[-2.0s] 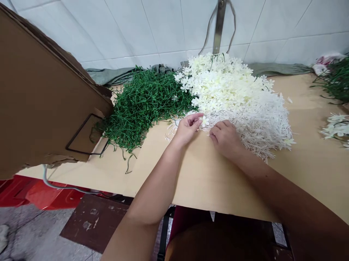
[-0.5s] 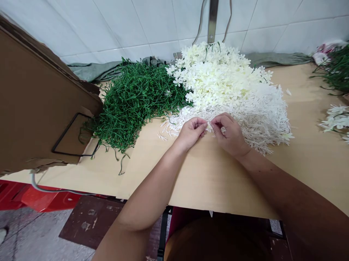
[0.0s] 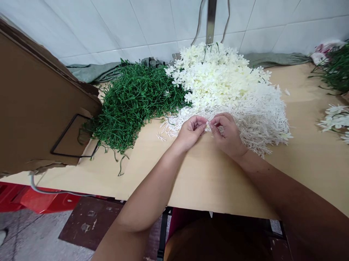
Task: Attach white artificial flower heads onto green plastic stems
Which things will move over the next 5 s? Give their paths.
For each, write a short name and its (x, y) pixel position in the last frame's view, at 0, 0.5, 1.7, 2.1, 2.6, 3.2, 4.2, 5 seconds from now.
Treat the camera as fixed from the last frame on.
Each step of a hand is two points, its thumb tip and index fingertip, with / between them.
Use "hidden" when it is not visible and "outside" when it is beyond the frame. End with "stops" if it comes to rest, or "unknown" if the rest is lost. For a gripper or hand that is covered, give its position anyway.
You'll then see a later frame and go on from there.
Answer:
left hand: (211, 125)/(206, 123) (213, 125)/(207, 123) (212, 124)/(207, 121) (212, 124)/(207, 121) (212, 125)/(207, 121) (212, 126)/(207, 122) (213, 126)/(207, 125) (171, 125)/(177, 122)

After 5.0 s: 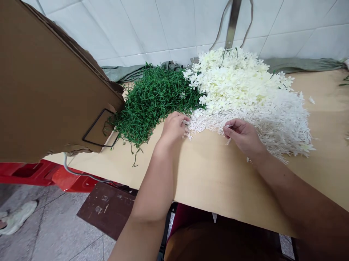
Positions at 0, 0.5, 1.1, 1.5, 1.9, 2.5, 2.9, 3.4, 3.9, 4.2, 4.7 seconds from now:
green plastic stem: hidden (178, 115) (216, 139) (212, 139) (210, 139) (210, 140) (211, 141) (211, 141) (212, 142) (209, 143) (207, 144)
left hand: (184, 125)/(190, 122) (181, 111)/(183, 112) (223, 132)/(223, 137) (218, 130)/(218, 136) (219, 130)/(215, 136) (220, 129)/(215, 136) (223, 127)/(215, 135) (224, 128)/(215, 135) (225, 129)/(216, 134) (221, 128)/(216, 135) (220, 130)/(218, 135)
right hand: (220, 130)/(225, 129) (220, 129)/(226, 128) (227, 125)/(228, 126) (226, 126)/(227, 128) (225, 125)/(227, 127) (222, 127)/(225, 128) (218, 128)/(225, 129) (218, 129)/(225, 128) (215, 129)/(222, 129) (221, 128)/(223, 129) (226, 127)/(226, 128)

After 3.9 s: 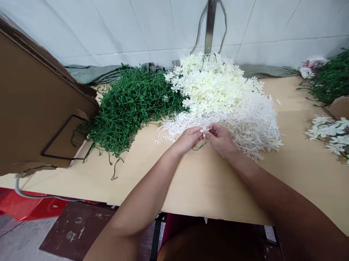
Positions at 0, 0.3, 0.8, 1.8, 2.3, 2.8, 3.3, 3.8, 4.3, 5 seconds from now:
green plastic stem: (197, 145) (193, 147) (191, 147) (194, 150) (195, 151) (195, 150) (192, 149) (190, 148) stops
left hand: (208, 131)/(200, 137) (204, 131)/(200, 138) (203, 133)/(201, 139) (207, 129)/(201, 140) (211, 132)/(202, 142) (207, 129)/(199, 140) (205, 127)/(197, 138) (198, 129)/(196, 136) unknown
right hand: (198, 133)/(205, 131) (203, 131)/(206, 132) (208, 131)/(209, 131) (205, 136)/(209, 134) (204, 138)/(210, 136) (204, 135)/(209, 133) (204, 133)/(209, 131) (212, 149)/(214, 153) (215, 139)/(213, 133) (212, 134)/(213, 131)

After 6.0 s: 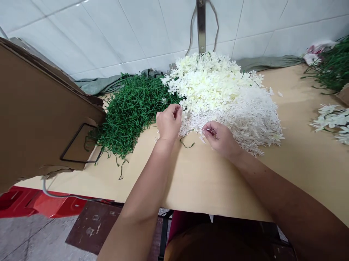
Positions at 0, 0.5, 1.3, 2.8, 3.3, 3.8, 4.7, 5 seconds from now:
green plastic stem: (183, 142) (183, 142) (183, 142) (183, 142) (189, 144) (202, 143) (182, 118) (191, 138)
white artificial flower head: (183, 108) (194, 127) (203, 131) (201, 130) (198, 135) (206, 128) (207, 126) (209, 125)
left hand: (181, 110)/(182, 110) (197, 127)/(194, 124) (204, 134)/(203, 128) (193, 129)/(194, 130) (191, 136)/(189, 134) (206, 146)/(201, 142) (184, 119)/(187, 125) (185, 120)/(189, 126)
right hand: (204, 132)/(203, 133) (206, 130)/(206, 130) (208, 130)/(206, 131) (199, 130)/(207, 130) (195, 138)/(202, 137) (203, 129)/(208, 128) (206, 126)/(211, 126) (208, 125)/(213, 125)

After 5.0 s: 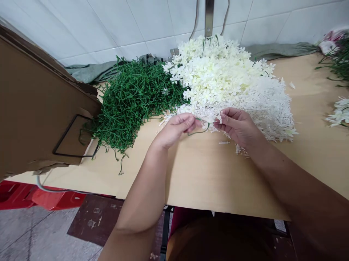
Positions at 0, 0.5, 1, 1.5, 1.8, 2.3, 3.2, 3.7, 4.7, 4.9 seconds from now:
green plastic stem: (198, 131) (207, 138) (207, 137) (207, 136) (207, 136) (205, 141) (205, 142) (204, 143) (205, 140) (205, 140)
white artificial flower head: (219, 117) (214, 126) (213, 125) stops
left hand: (193, 111)/(195, 119) (209, 119)/(203, 132) (208, 117)/(200, 130) (209, 117)/(202, 130) (209, 116)/(203, 129) (212, 117)/(208, 130) (216, 118)/(205, 130) (216, 119)/(206, 132) (213, 118)/(205, 131) (212, 119)/(204, 130)
right hand: (218, 117)/(222, 117) (215, 122)/(217, 122) (213, 120)/(217, 120) (208, 123)/(217, 122) (209, 123)/(217, 122) (213, 121)/(217, 121) (206, 125)/(214, 125) (208, 126)/(214, 125) (215, 123)/(216, 121) (214, 123)/(215, 120)

